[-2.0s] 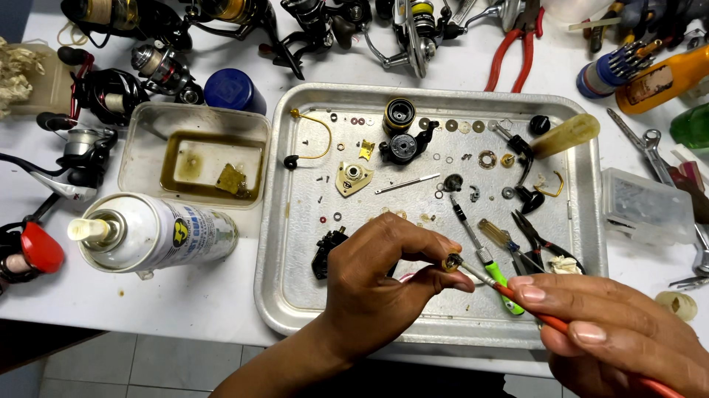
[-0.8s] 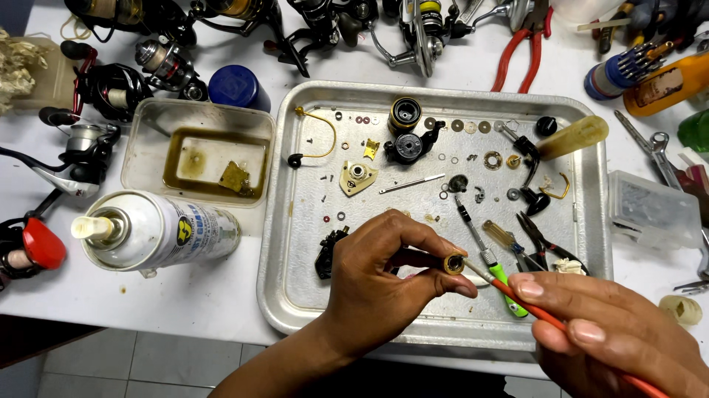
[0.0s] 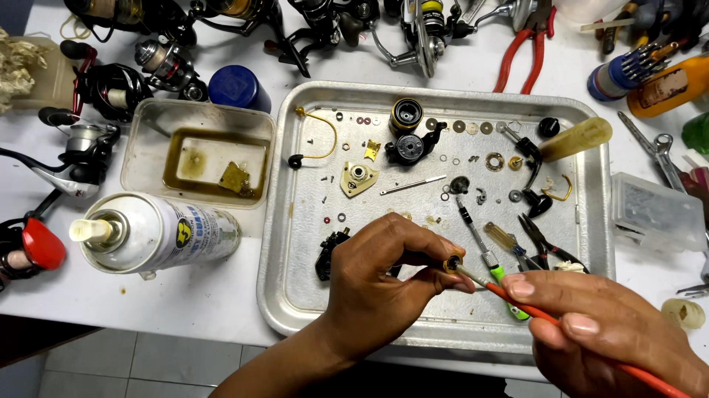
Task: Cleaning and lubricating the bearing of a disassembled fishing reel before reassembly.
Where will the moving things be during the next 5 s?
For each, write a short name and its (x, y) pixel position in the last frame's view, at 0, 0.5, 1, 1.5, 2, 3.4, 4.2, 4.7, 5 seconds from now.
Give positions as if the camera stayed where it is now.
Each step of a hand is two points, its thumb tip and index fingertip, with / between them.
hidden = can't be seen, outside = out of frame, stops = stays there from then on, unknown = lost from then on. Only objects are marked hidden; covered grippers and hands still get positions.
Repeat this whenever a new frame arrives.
red-handled paintbrush: (565, 329) (553, 330) (577, 308) (577, 321) (572, 327) (622, 283) (602, 352) (606, 330) (682, 136)
round brass bearing: (453, 264) (451, 263) (452, 265) (454, 266) (455, 265) (449, 247) (482, 290) (457, 273) (420, 253)
left hand: (472, 272)/(446, 253) (476, 272)/(445, 254) (475, 276)/(447, 255) (475, 286)/(451, 258) (471, 282)/(447, 254) (443, 251)/(442, 250) (492, 304)/(467, 268) (468, 290)/(437, 254) (434, 269)/(399, 234)
right hand: (551, 325)/(577, 316) (537, 319)/(538, 311) (556, 305)/(581, 288) (546, 308)/(572, 302) (548, 307)/(542, 293) (642, 278)/(657, 276) (592, 356)/(610, 338) (581, 330)/(597, 320) outside/(689, 133)

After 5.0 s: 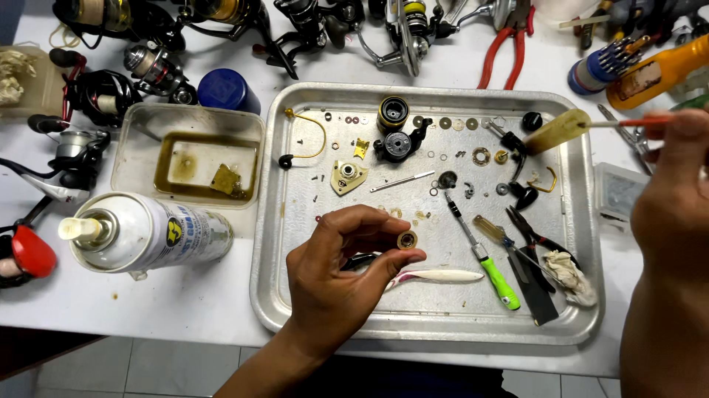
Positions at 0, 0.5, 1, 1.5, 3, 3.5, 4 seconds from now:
red-handled paintbrush: (654, 122) (639, 92) (604, 161) (555, 260) (548, 309) (569, 301) (644, 126)
round brass bearing: (407, 240) (416, 239) (426, 243) (431, 257) (423, 261) (412, 256) (414, 257)
left hand: (422, 255)/(386, 221) (431, 257)/(392, 212) (440, 260)/(396, 213) (445, 278)/(398, 223) (438, 288)/(383, 227) (436, 274)/(378, 205) (441, 273)/(388, 198)
right hand: (691, 126)/(661, 119) (597, 96)/(611, 101) unknown

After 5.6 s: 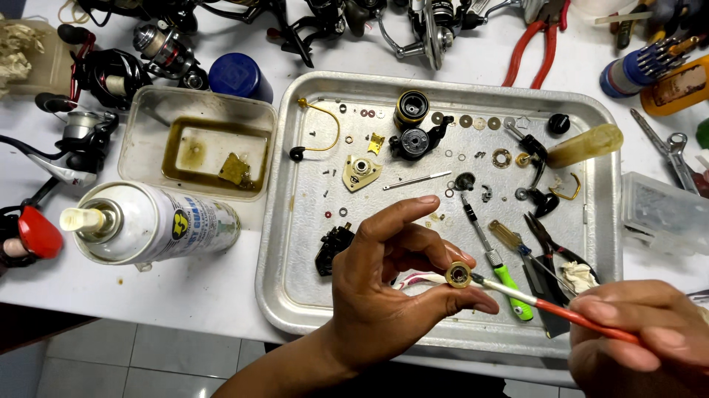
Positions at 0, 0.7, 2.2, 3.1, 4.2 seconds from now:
red-handled paintbrush: (582, 321) (562, 330) (698, 150) (670, 127) (670, 127)
crumpled white rag: (577, 277) (577, 277) (577, 277) hidden (624, 293)
left hand: (491, 309)/(430, 205) (488, 312)/(414, 196) (483, 308)/(416, 200) (480, 306)/(433, 195) (455, 269)/(472, 224)
right hand: (598, 298)/(641, 304) (583, 338)/(608, 328) outside unknown

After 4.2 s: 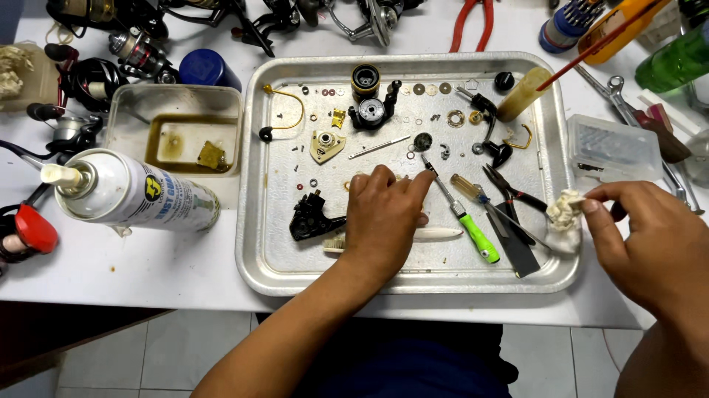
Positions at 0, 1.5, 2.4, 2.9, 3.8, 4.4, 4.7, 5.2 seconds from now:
round brass bearing: hidden hidden (412, 206) (435, 198) (435, 231) (413, 244) stops
black fishing reel body: (314, 218) (314, 218) (317, 216) (333, 220) (382, 235) stops
crumpled white rag: (565, 212) (493, 222) (514, 153) stops
left hand: (421, 223)/(428, 175) (416, 242)/(452, 218) (320, 207)/(305, 189) (340, 215)/(330, 179) (396, 251)/(379, 200) (397, 256)/(380, 208) (399, 257)/(380, 207) (398, 256)/(382, 203)
right hand: (582, 211)/(581, 204) (521, 219)/(503, 217) (411, 218)/(414, 201) (433, 210)/(428, 193) (432, 249)/(441, 216) (415, 262)/(419, 232) stops

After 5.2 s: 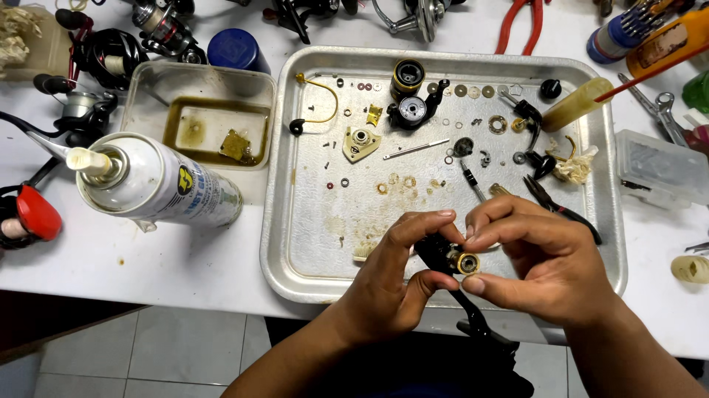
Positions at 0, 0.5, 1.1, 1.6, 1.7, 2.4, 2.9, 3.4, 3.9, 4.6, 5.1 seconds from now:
round brass bearing: (468, 263) (472, 262) (468, 263) (467, 257) (468, 258) (468, 259) (470, 259) (468, 262) (463, 267) (475, 274) (448, 282)
black fishing reel body: (438, 254) (442, 253) (440, 255) (442, 255) (443, 255) (455, 268) (447, 262) (445, 271) (448, 280) (462, 285) (437, 292)
left hand: (456, 273)/(446, 216) (461, 271)/(451, 216) (458, 270)/(444, 216) (465, 273)/(440, 218) (466, 275)/(440, 219) (469, 267)/(453, 239) (484, 295)/(464, 240) (487, 301)/(463, 242) (408, 306)/(457, 257) (462, 342)/(467, 251) (438, 369)/(442, 273)
right hand: (469, 286)/(472, 248) (466, 275)/(474, 246) (467, 282)/(472, 246) (471, 276)/(484, 250) (475, 271)/(487, 253) (475, 277)/(477, 257) (479, 275)/(486, 254) (475, 277)/(485, 267) (469, 276)/(477, 268) (488, 283)/(492, 277) (465, 287)/(463, 286)

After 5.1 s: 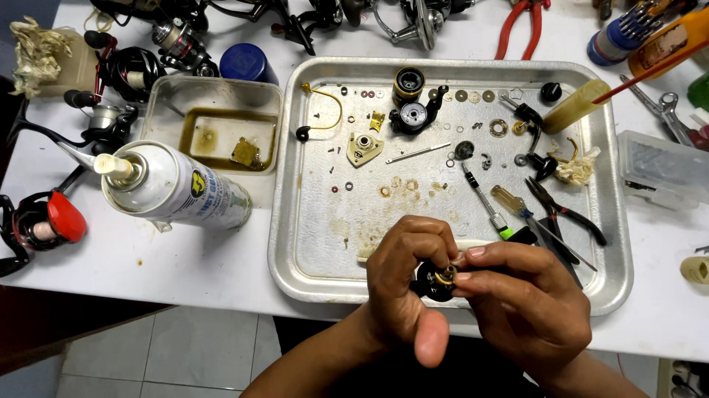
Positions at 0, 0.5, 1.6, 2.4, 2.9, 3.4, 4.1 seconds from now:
round brass bearing: (446, 275) (471, 239) hidden (476, 248) (490, 261) (486, 259) (488, 268)
black fishing reel body: (432, 281) (443, 248) (456, 258) (437, 248) (447, 262) (446, 269) (451, 278)
left hand: (431, 350)/(441, 267) (475, 272)/(453, 226) (448, 254)/(464, 232) (465, 272)/(463, 237) (475, 290)/(481, 247) (481, 290)/(473, 245) (484, 286)/(473, 251)
right hand: (466, 282)/(463, 281) (481, 249)/(491, 245) (490, 265)/(468, 228) (499, 259)/(483, 250) (517, 283)/(507, 246) (489, 330)/(506, 252) (511, 332)/(529, 272)

